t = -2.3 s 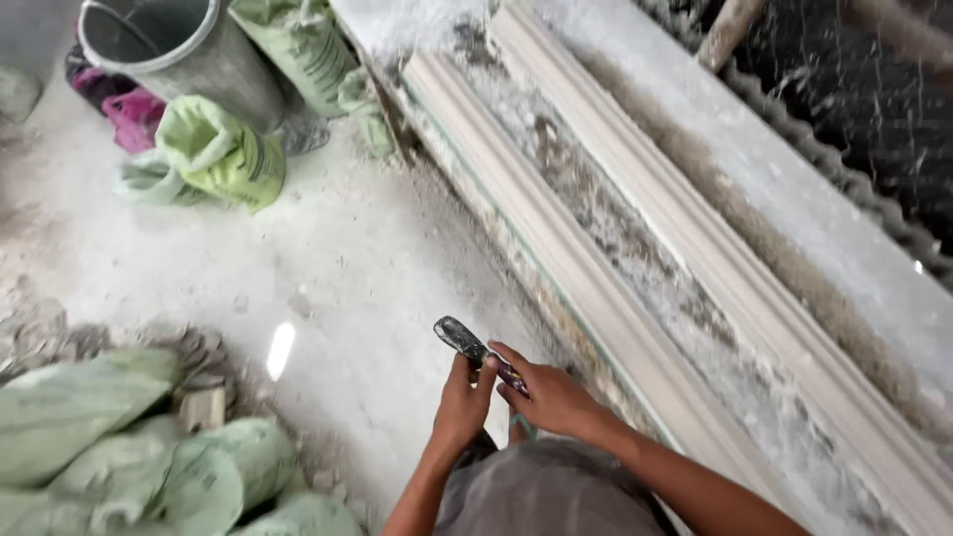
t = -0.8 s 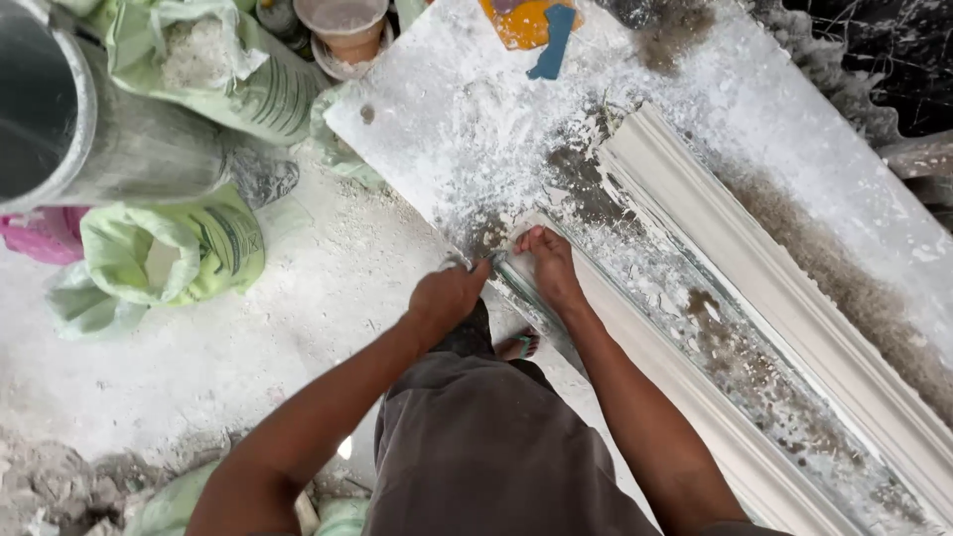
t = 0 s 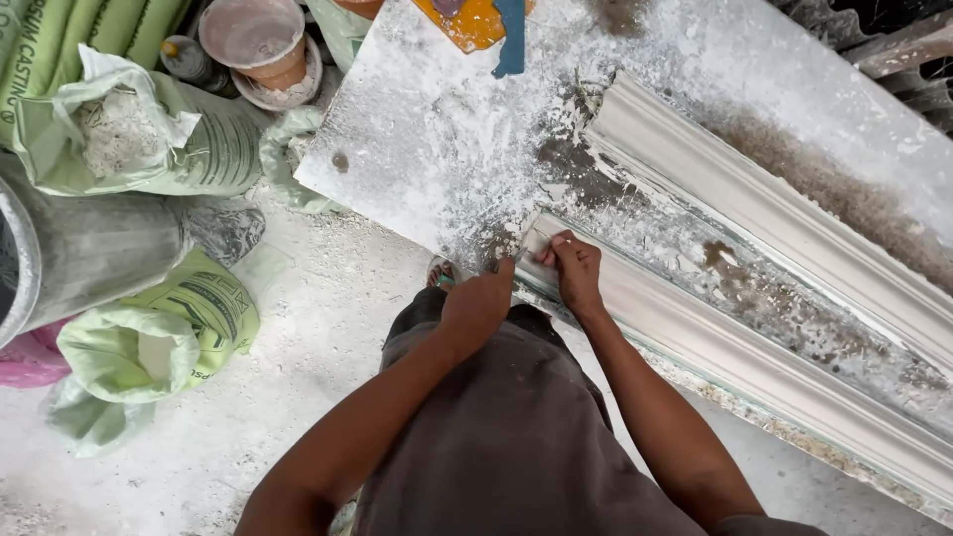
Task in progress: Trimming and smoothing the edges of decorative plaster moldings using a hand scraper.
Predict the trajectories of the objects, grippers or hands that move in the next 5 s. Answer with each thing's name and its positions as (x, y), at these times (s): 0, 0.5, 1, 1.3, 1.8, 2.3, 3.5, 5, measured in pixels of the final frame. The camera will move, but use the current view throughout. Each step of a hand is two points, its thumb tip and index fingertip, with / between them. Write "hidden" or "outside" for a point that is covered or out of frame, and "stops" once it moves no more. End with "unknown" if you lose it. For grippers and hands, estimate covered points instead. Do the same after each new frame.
hand scraper with metal blade and purple handle: (499, 271) (500, 255) (509, 263) (522, 247) (514, 259) hidden (647, 287) (620, 255)
left hand: (499, 290)/(499, 264) (502, 280)/(505, 257) (502, 284)/(502, 264) (524, 272)/(523, 260) (499, 278)/(503, 260) (540, 249)/(531, 239) (629, 281)/(601, 253) (584, 254)/(608, 235)
right hand: (557, 239)/(548, 263) (545, 234)/(556, 229) (559, 249)/(549, 228) (557, 245)/(548, 222) (551, 246)/(559, 254) (560, 246)/(567, 255) (664, 317)/(651, 274) (727, 379)/(758, 363)

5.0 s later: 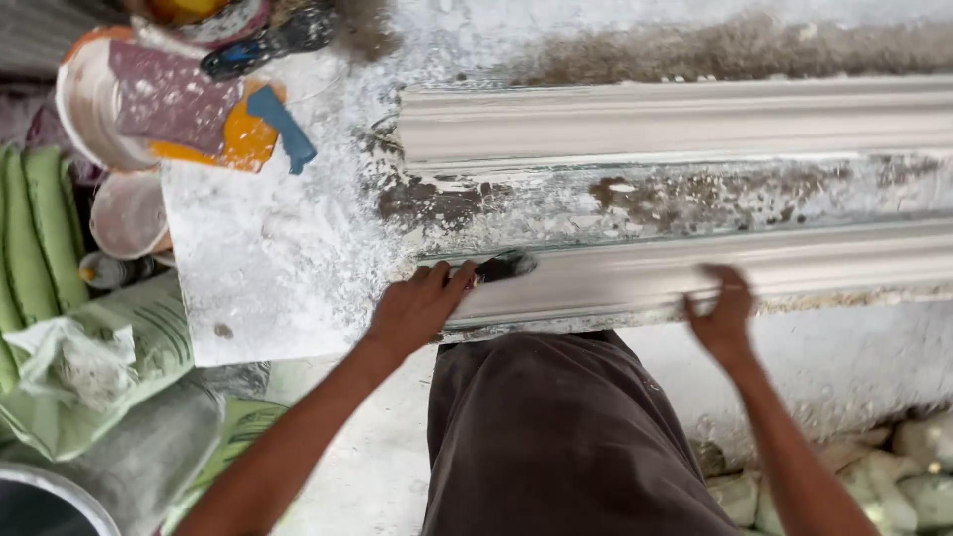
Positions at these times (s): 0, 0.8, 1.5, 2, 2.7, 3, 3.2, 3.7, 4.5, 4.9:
hand scraper with metal blade and purple handle: (484, 272) (625, 250) (922, 229) outside outside outside outside outside outside outside
left hand: (448, 293)/(463, 260) (590, 253)/(612, 237) (904, 230)/(906, 219) outside outside outside outside outside outside outside
right hand: (684, 297)/(705, 266) (720, 293)/(796, 288) (798, 321)/(818, 286) outside outside outside outside outside outside outside

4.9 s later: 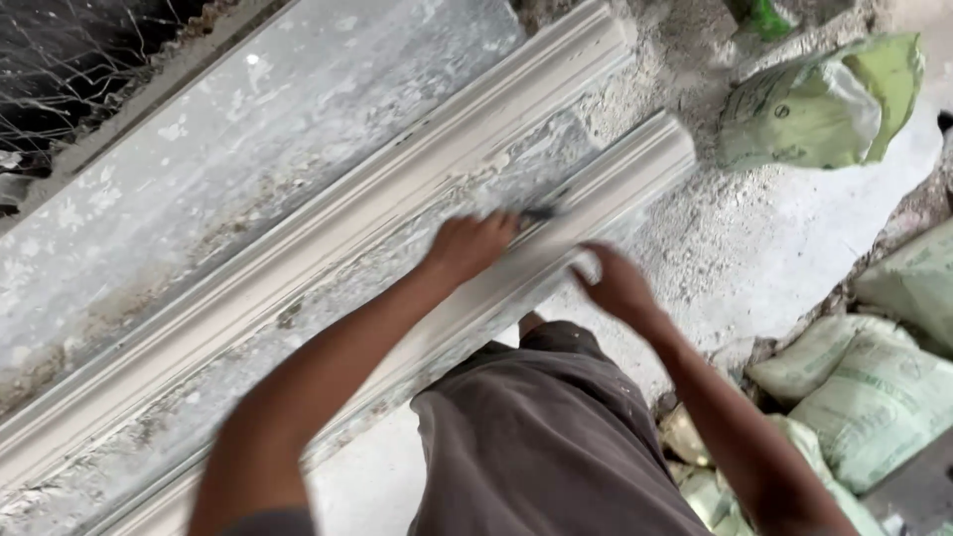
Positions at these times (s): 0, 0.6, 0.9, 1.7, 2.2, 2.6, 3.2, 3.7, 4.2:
hand scraper with metal blade and purple handle: (524, 219) (563, 192) (628, 134) (642, 127) (344, 450) outside outside outside outside
left hand: (493, 240)/(505, 219) (530, 211)/(541, 187) (600, 155)/(597, 141) (625, 144)/(617, 146) (375, 461)/(345, 455) outside outside outside outside
right hand: (568, 274)/(579, 247) (636, 199)/(697, 143) (638, 197)/(697, 141) (644, 198)/(698, 143) (523, 251)/(515, 228) outside/(249, 528) outside outside outside

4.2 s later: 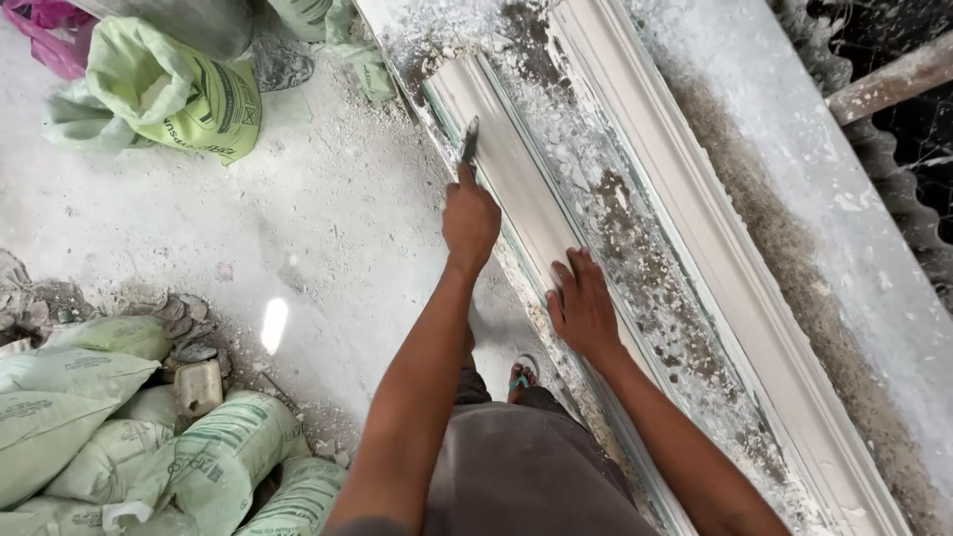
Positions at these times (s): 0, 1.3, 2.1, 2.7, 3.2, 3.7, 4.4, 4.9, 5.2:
hand scraper with metal blade and purple handle: (468, 156) (434, 81) (452, 164) (534, 262) (567, 325) (569, 328) (634, 452) (667, 502) outside
left hand: (478, 187)/(461, 166) (453, 133)/(433, 110) (432, 161)/(451, 155) (500, 254)/(517, 262) (534, 313)/(553, 325) (537, 315)/(557, 330) (595, 441)/(617, 451) (623, 495)/(649, 502) (649, 519)/(668, 533)
right hand: (552, 295)/(561, 264) (548, 284)/(557, 258) (546, 286)/(577, 271) (547, 398)/(583, 414) (546, 393)/(580, 407) (570, 473)/(597, 482) outside outside outside

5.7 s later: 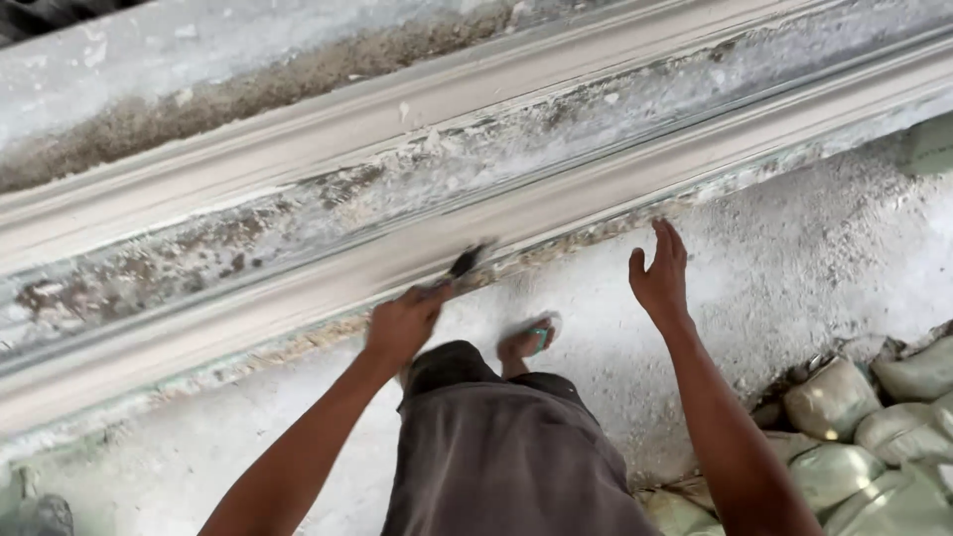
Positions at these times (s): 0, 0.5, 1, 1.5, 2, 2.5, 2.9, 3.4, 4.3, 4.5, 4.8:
hand scraper with metal blade and purple handle: (453, 272) (556, 229) (636, 206) (860, 126) (912, 110) (937, 88) outside outside outside outside (864, 243)
left hand: (440, 301)/(457, 278) (538, 264)/(555, 246) (624, 240)/(638, 221) (840, 171)/(857, 150) (903, 152)/(912, 118) (927, 113)/(935, 99) outside outside outside outside (888, 260)/(868, 255)
right hand: (636, 247)/(656, 215) (675, 213)/(701, 173) (766, 197)/(790, 160) (872, 151)/(906, 114) (947, 108)/outside outside outside outside outside outside/(952, 131) (830, 180)/(827, 176)

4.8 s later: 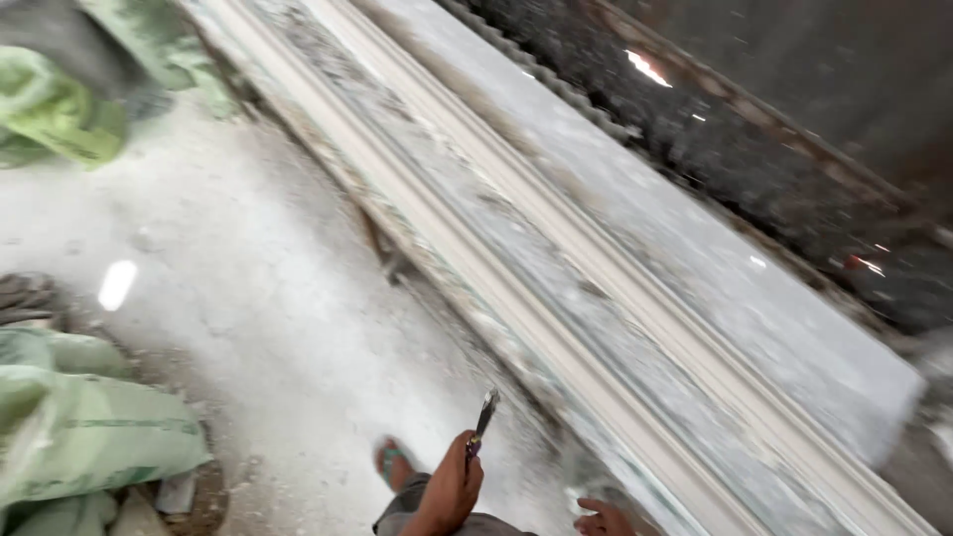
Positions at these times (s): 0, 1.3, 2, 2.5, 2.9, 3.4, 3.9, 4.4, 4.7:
hand scraper with metal blade and purple handle: (481, 424) (223, 81) outside outside outside outside outside stops
left hand: (477, 461)/(470, 430) (222, 84)/(225, 90) outside outside outside outside outside outside outside
right hand: (584, 508)/(589, 509) (312, 94)/(320, 108) outside outside outside outside stops

